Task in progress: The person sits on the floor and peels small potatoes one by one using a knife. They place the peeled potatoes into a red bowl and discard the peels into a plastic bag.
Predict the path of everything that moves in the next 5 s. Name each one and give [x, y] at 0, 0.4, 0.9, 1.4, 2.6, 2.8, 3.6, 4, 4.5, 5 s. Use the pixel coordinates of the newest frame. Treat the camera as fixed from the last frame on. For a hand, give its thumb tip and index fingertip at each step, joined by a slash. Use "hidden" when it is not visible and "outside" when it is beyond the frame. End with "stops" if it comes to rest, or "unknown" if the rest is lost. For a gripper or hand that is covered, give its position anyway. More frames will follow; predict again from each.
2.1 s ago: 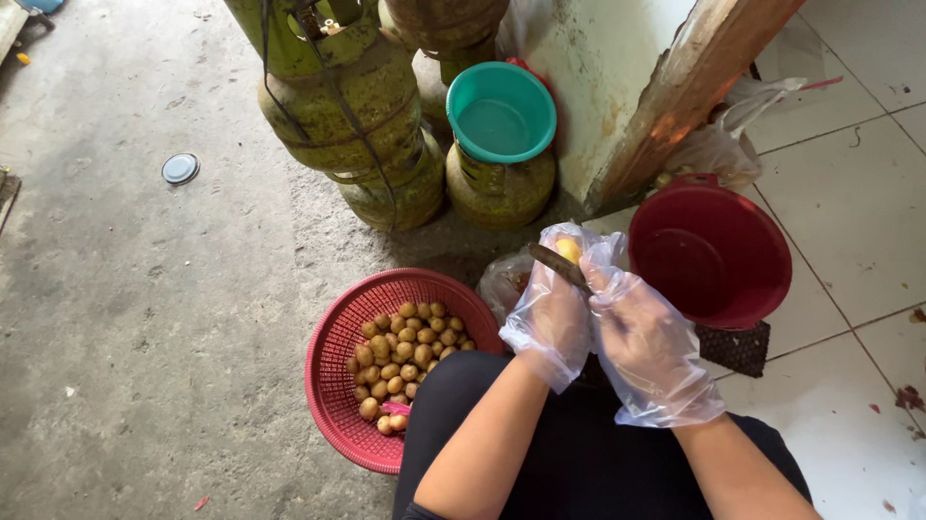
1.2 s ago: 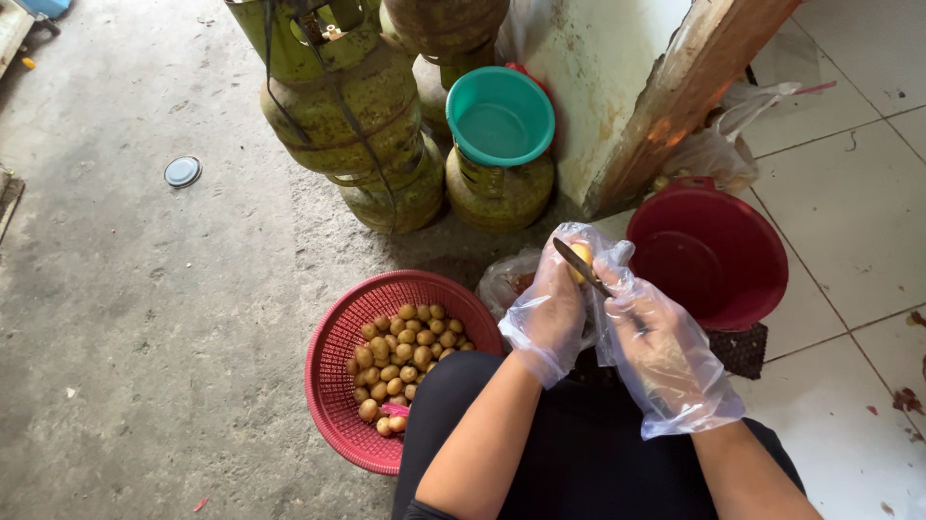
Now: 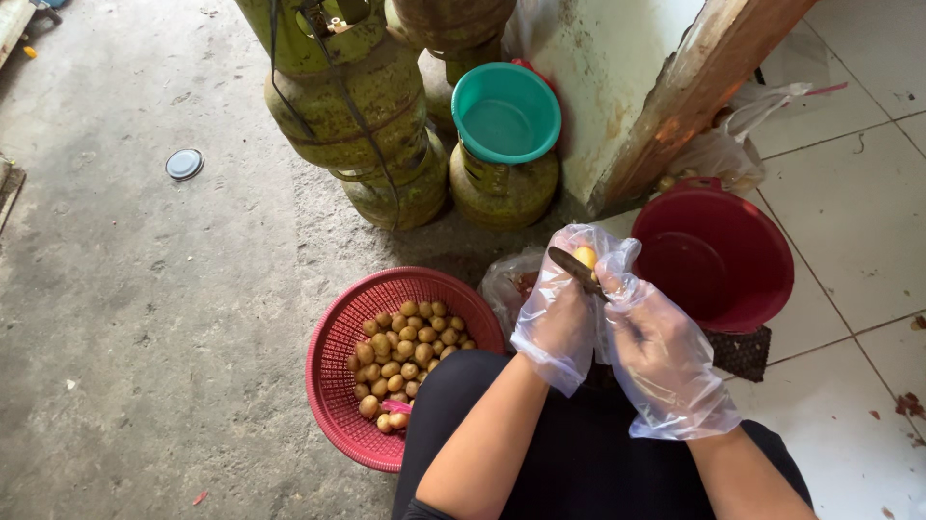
small yellow potato: [584, 259] [587, 267] [585, 265] [581, 266] [594, 283] [585, 279] [592, 257] [603, 265] [580, 255] [580, 257]
small dark-bladed knife: [579, 272] [584, 270] [582, 275] [575, 278] [599, 268] [597, 276] [623, 275] [619, 257] [577, 273] [575, 266]
left hand: [581, 253]/[593, 245] [579, 252]/[600, 243] [572, 248]/[587, 253] [583, 253]/[584, 250] [575, 248]/[601, 249] [561, 249]/[592, 246] [576, 241]/[604, 246] [587, 252]/[613, 254] [583, 257]/[596, 246] [587, 272]/[597, 264]
right hand: [607, 310]/[597, 268] [618, 306]/[608, 274] [610, 311]/[602, 275] [606, 315]/[596, 275] [617, 306]/[607, 270] [620, 317]/[608, 277] [627, 301]/[615, 264] [633, 292]/[622, 257] [611, 319]/[601, 277] [609, 311]/[601, 281]

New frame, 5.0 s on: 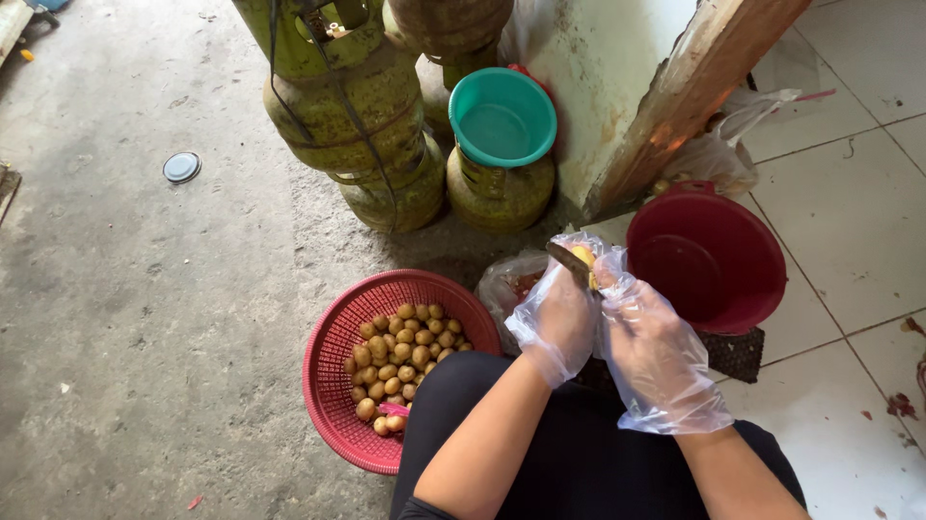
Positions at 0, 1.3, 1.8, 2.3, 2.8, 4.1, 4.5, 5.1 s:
small yellow potato: [582, 257] [599, 275] [592, 273] [591, 270] [593, 277] [590, 270] [595, 259] [606, 260]
small dark-bladed knife: [576, 266] [604, 255] [599, 258] [592, 272] [601, 265] [614, 244] [603, 260] [607, 256]
left hand: [588, 272]/[598, 265] [584, 248]/[607, 254] [593, 248]/[612, 257] [606, 267]/[613, 261] [582, 251]/[607, 258] [576, 247]/[596, 258] [577, 242]/[608, 248] [592, 252]/[617, 248]
right hand: [609, 311]/[602, 281] [628, 297]/[615, 257] [626, 298]/[615, 258] [620, 310]/[609, 268] [625, 303]/[610, 273] [631, 287]/[623, 264] [623, 296]/[610, 258] [630, 295]/[619, 261]

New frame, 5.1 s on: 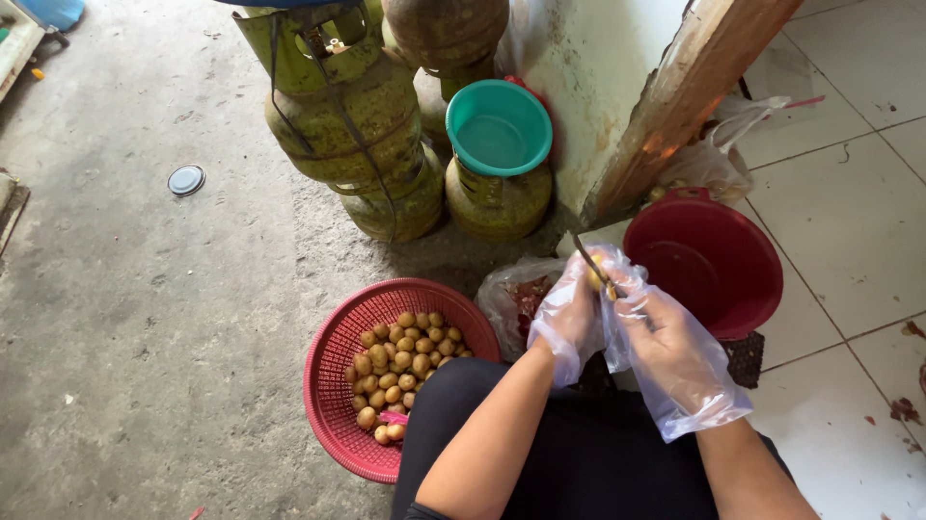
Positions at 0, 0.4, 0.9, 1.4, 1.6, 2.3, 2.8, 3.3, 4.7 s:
small yellow potato: [596, 270] [578, 258] [573, 257] [583, 275] [572, 267] [586, 274] [578, 265] [586, 272] [583, 279]
small dark-bladed knife: [595, 266] [576, 274] [568, 269] [588, 268] [569, 282] [597, 272] [574, 277] [574, 282] [597, 266]
left hand: [581, 263]/[607, 258] [569, 256]/[596, 254] [611, 285]/[592, 253] [565, 259]/[590, 258] [570, 267]/[579, 260] [591, 273]/[595, 263] [562, 247]/[577, 250] [598, 257]/[595, 262] [567, 253]/[581, 254]
right hand: [618, 304]/[606, 271] [605, 312]/[597, 276] [601, 316]/[590, 279] [615, 306]/[604, 272] [600, 322]/[588, 285] [622, 311]/[611, 276] [608, 318]/[597, 280] [605, 320]/[594, 280] [616, 307]/[607, 275]

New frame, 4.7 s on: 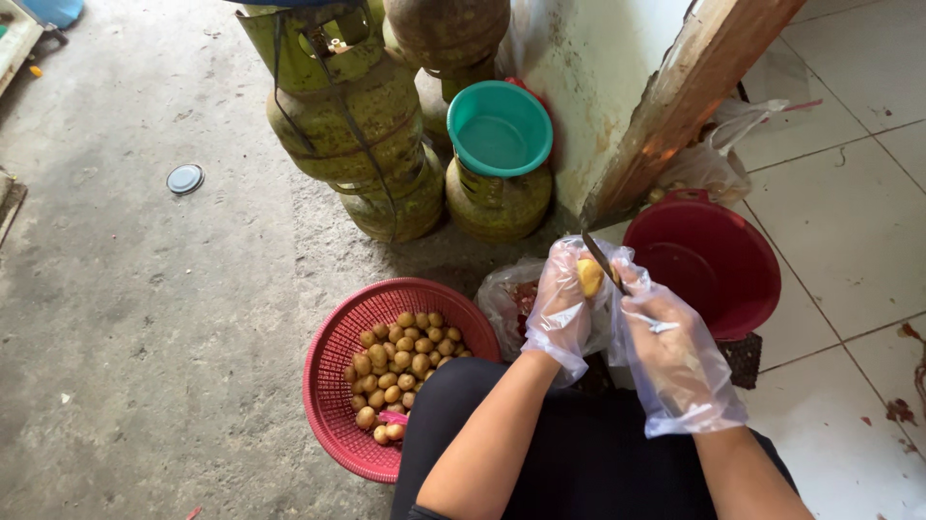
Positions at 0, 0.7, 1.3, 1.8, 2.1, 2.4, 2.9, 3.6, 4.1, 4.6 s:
small yellow potato: [589, 276] [585, 263] [595, 276] [583, 266] [599, 282] [589, 272] [590, 277] [598, 262] [589, 255] [599, 259]
small dark-bladed knife: [603, 263] [580, 272] [605, 263] [580, 276] [605, 263] [590, 276] [594, 271] [599, 266] [584, 268] [595, 264]
left hand: [573, 249]/[587, 251] [602, 264]/[589, 255] [570, 250]/[589, 250] [581, 256]/[587, 255] [588, 259]/[597, 258] [575, 258]/[586, 254] [572, 260]/[585, 253] [581, 247]/[605, 251] [595, 268]/[601, 263] [602, 253]/[609, 252]
right hand: [622, 304]/[613, 272] [614, 315]/[607, 297] [628, 306]/[613, 277] [608, 318]/[609, 285] [623, 306]/[617, 279] [624, 317]/[614, 278] [624, 313]/[612, 279] [627, 308]/[620, 277] [618, 317]/[618, 295] [628, 306]/[629, 292]

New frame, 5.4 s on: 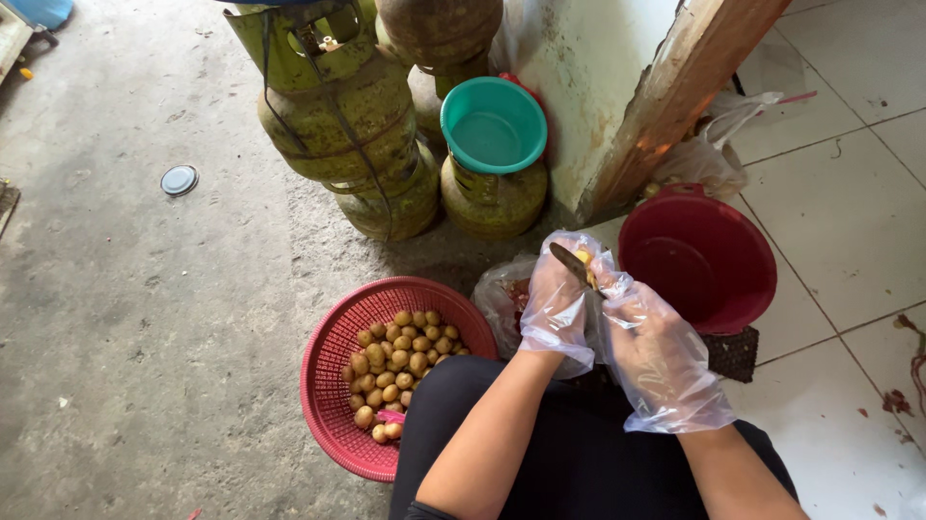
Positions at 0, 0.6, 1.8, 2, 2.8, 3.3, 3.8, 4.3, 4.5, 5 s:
small yellow potato: [582, 261] [589, 275] [579, 261] [575, 256] [581, 264] [581, 267] [589, 276] [550, 260] [558, 262] [552, 270]
small dark-bladed knife: [576, 267] [599, 268] [582, 265] [575, 265] [579, 262] [583, 268] [593, 260] [620, 259] [614, 257] hidden
left hand: [594, 256]/[595, 255] [576, 255]/[590, 258] [560, 244]/[582, 246] [580, 252]/[581, 246] [570, 249]/[585, 249] [560, 251]/[580, 250] [571, 252]/[592, 256] [545, 255]/[564, 253] [545, 248]/[572, 252] [542, 268]/[559, 263]
right hand: [606, 308]/[608, 285] [623, 306]/[607, 277] [613, 307]/[606, 290] [607, 308]/[604, 290] [612, 306]/[612, 294] [616, 308]/[610, 294] [624, 301]/[621, 298] [641, 283]/[622, 258] [647, 287]/[630, 267] [611, 303]/[596, 294]

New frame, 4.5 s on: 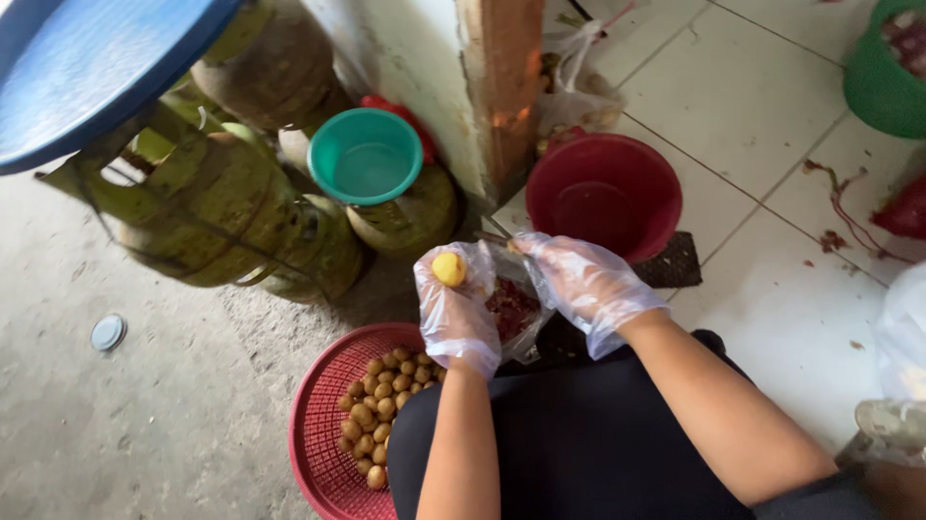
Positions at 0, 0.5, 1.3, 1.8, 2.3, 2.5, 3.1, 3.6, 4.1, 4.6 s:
small yellow potato: [449, 269] [461, 269] [485, 253] [483, 255] [498, 249] [500, 252] [635, 289] [724, 299] [708, 273] [607, 236]
small dark-bladed knife: [499, 240] hidden hidden hidden hidden hidden hidden [767, 277] [745, 273] [617, 231]
left hand: [430, 261]/[458, 253] [449, 272]/[466, 258] [462, 249]/[494, 237] [461, 248]/[486, 240] [476, 238]/[500, 232] [479, 241]/[511, 237] [607, 262]/[641, 267] [706, 275]/[730, 281] [680, 258]/[711, 246] [590, 230]/[606, 214]
right hand: [540, 256]/[520, 242] [526, 277]/[510, 274] [543, 286]/[548, 285] [544, 297]/[530, 295] [537, 298]/[526, 288] [536, 302]/[528, 294] [721, 232]/[703, 211] [798, 339]/[789, 294] [779, 332]/[765, 280] [646, 275]/[633, 254]

